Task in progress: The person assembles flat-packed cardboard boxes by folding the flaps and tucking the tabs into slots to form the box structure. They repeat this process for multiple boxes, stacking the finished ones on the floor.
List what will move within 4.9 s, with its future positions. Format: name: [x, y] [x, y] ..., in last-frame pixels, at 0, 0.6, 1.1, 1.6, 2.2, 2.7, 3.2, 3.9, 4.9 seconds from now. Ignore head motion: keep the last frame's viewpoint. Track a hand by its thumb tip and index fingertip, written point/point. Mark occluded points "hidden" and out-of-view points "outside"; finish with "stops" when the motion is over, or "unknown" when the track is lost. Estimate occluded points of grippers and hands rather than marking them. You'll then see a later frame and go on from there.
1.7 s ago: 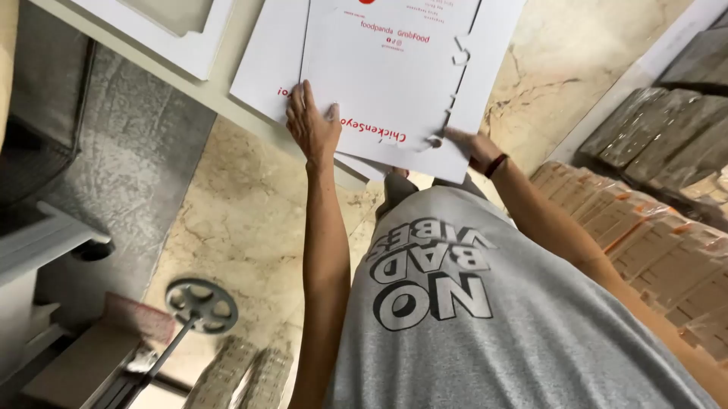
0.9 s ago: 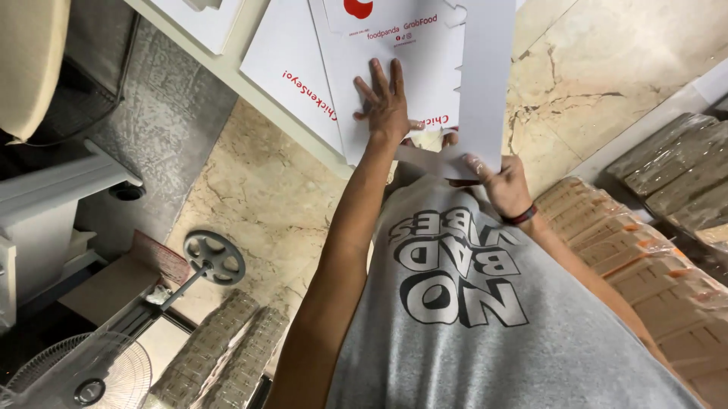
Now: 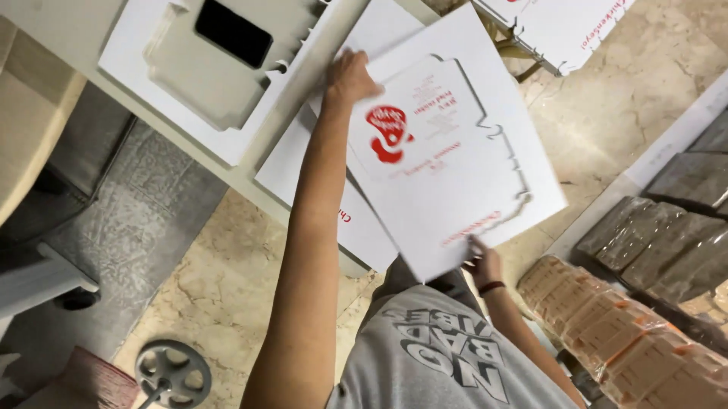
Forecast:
white printed die-cut box blank: [432, 153] [515, 202] [541, 152] [388, 174] [387, 173] [395, 171] [389, 169] [401, 157] [401, 154]
white cardboard offcut frame: [510, 114] [533, 111] [520, 53] [342, 122] [344, 120] [347, 119] [478, 112] [499, 108] [498, 99]
left hand: [383, 91]/[364, 64] [397, 200]/[373, 178] [431, 209]/[416, 199] [363, 248]/[309, 259] [489, 161]/[461, 123] [484, 157]/[459, 120] [495, 179]/[461, 132] [484, 159]/[466, 113] [474, 154]/[473, 106]
right hand: [471, 238]/[469, 236] [603, 247]/[613, 243] [656, 137]/[663, 122] [470, 139]/[497, 126] [474, 139]/[496, 129] [473, 127]/[499, 123] [513, 155]/[507, 163] [512, 138]/[507, 166] [500, 143]/[513, 153]

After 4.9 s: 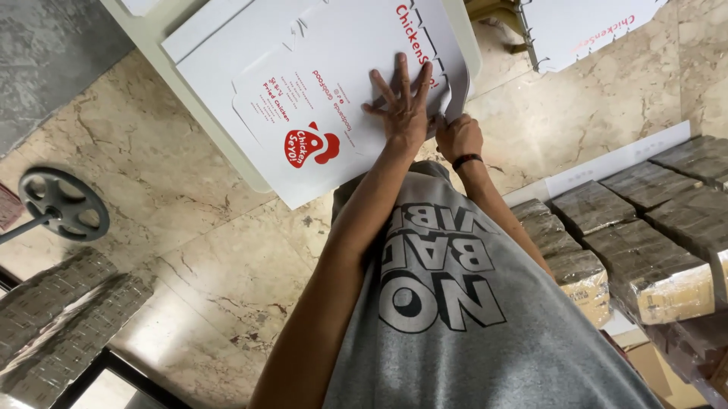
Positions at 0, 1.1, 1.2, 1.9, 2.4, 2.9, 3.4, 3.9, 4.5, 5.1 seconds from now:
white cardboard offcut frame: [457, 68] [452, 89] [450, 90] [414, 147] [408, 153] [411, 158] [405, 155] [393, 165] [380, 171] [380, 166]
left hand: [410, 117]/[429, 65] [398, 128]/[406, 84] [402, 133]/[407, 84] [374, 146]/[381, 98] [373, 154]/[367, 101] [364, 155]/[365, 106] [358, 149]/[363, 102] [356, 144]/[366, 96] [281, 177]/[243, 169] [289, 166]/[269, 169]
right hand: [438, 117]/[446, 131] [418, 134]/[421, 156] [413, 138]/[417, 161] [382, 149]/[386, 174] [379, 148]/[375, 166] [376, 157]/[384, 175] [373, 150]/[368, 171] [377, 155]/[375, 181] [480, 90]/[496, 85] [436, 73]/[462, 62]

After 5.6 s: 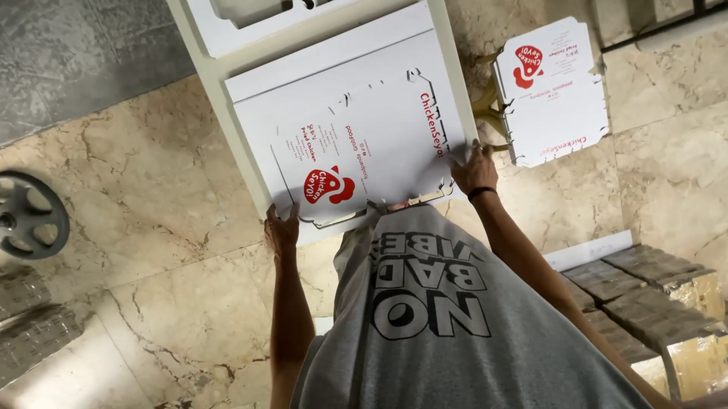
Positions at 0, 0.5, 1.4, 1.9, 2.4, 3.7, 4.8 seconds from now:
white printed die-cut box blank: [364, 150] [363, 154] [370, 151] [370, 151] [370, 151] [364, 151] [576, 107]
white cardboard offcut frame: [381, 216] [381, 218] [339, 130] [318, 22] [314, 11] stops
left hand: [296, 203]/[274, 205] [298, 204]/[272, 202] [222, 106]/[175, 89] outside [251, 50]/[244, 7] [307, 173]/[273, 161] [582, 14]/[603, 1]
right hand: [444, 159]/[471, 144] [440, 141]/[467, 139] [432, 6]/outside outside outside [429, 133]/[438, 116] [606, 171]/[612, 172]

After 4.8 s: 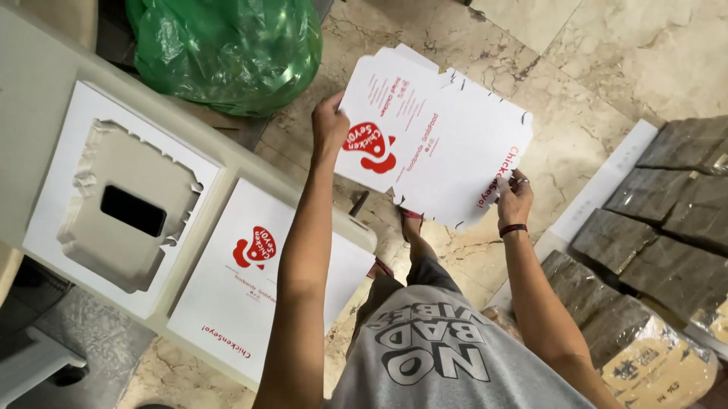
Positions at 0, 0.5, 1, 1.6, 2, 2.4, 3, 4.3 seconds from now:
white printed die-cut box blank: [432, 139] [423, 110] [423, 110] [421, 120] [420, 117] [418, 109] stops
left hand: [342, 117]/[350, 94] [388, 187]/[390, 170] [408, 182]/[383, 181] [392, 134]/[378, 135] [387, 136]/[365, 138] [299, 287]/[283, 278] [246, 380]/[238, 376] [241, 390]/[229, 383]
right hand: [500, 179]/[510, 169] [471, 207]/[483, 203] [456, 116]/[471, 100] [423, 89]/[426, 64] [426, 72]/[441, 50] [375, 217]/[376, 207] [347, 250]/[357, 246] [329, 270]/[340, 252]

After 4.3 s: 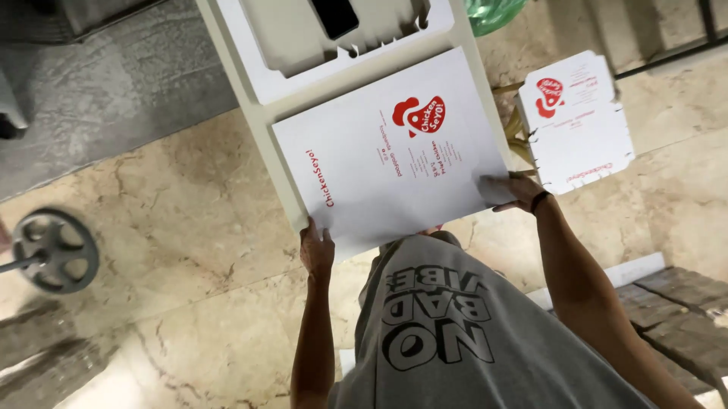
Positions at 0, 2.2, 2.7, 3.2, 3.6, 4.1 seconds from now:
white printed cardboard sheet: [392, 153] [392, 187] [398, 186] [401, 178] [400, 174] [406, 192]
left hand: [324, 230]/[308, 219] [446, 175]/[458, 136] [446, 166]/[462, 136] [450, 165]/[462, 133] [426, 184]/[451, 162] [409, 225]/[434, 191]
right hand: [494, 178]/[495, 173] [481, 146]/[477, 153] [469, 102]/[473, 120] [473, 99]/[480, 104] [550, 191]/[558, 187] [452, 228]/[448, 225]

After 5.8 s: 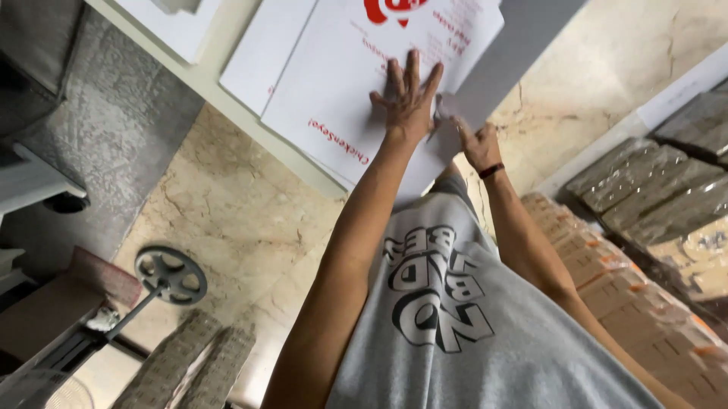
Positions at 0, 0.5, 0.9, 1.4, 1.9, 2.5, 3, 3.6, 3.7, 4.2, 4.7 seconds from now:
left hand: [418, 111]/[441, 61] [414, 114]/[423, 56] [422, 116]/[420, 56] [402, 152]/[411, 99] [403, 149]/[411, 100] [404, 145]/[411, 98] [399, 140]/[413, 99] [395, 166]/[381, 112] [394, 167]/[381, 113] [398, 161]/[392, 99] [398, 146]/[401, 95]
right hand: [452, 114]/[471, 135] [432, 98]/[447, 130] [440, 115]/[442, 122] [431, 131]/[431, 133] [429, 134]/[432, 141] [426, 128]/[433, 127] [427, 138]/[430, 129] [408, 164]/[411, 163] [408, 169]/[409, 170] [426, 162]/[422, 164] [396, 185]/[399, 189]

